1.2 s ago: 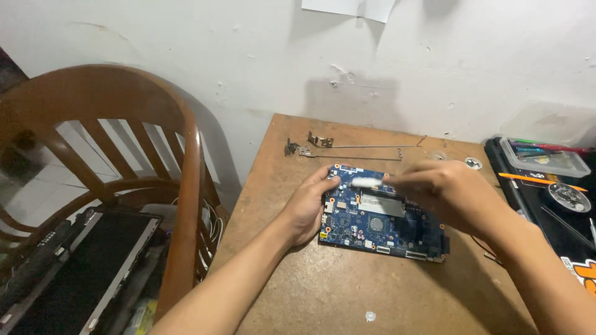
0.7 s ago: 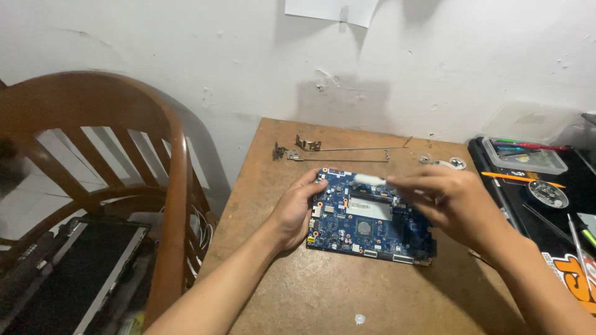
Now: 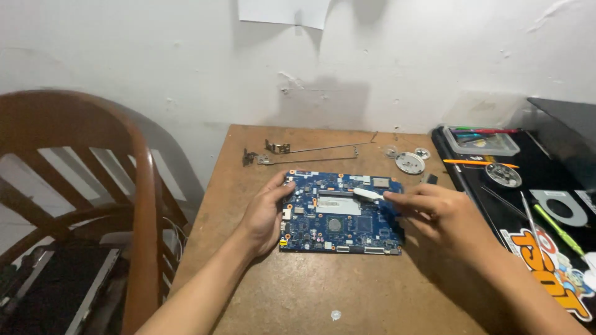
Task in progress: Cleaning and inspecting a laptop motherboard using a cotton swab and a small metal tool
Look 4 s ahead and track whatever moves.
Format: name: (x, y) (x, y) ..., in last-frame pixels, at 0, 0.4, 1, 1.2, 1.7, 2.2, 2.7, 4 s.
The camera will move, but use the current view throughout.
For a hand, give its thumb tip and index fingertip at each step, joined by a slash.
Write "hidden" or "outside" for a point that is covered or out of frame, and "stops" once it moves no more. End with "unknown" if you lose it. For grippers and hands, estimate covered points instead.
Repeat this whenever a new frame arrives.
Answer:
white toothbrush: (382, 197) (400, 200) (431, 200) (439, 218) (441, 220) outside (574, 190) (586, 207)
blue laptop motherboard: (340, 213) (339, 215) (336, 213) (336, 213) (336, 212) (325, 217) (324, 221) (320, 215)
left hand: (294, 184)/(295, 168) (291, 187)/(284, 172) (288, 188)/(281, 173) (287, 188)/(278, 172) (285, 189)/(277, 173) (281, 192)/(272, 180) (281, 194)/(272, 182) (285, 196)/(277, 180)
right hand: (404, 212)/(390, 194) (415, 215)/(400, 196) (441, 214)/(422, 200) (447, 222)/(428, 210) (453, 233)/(446, 234) outside outside/(575, 209) (499, 214)/(495, 191)

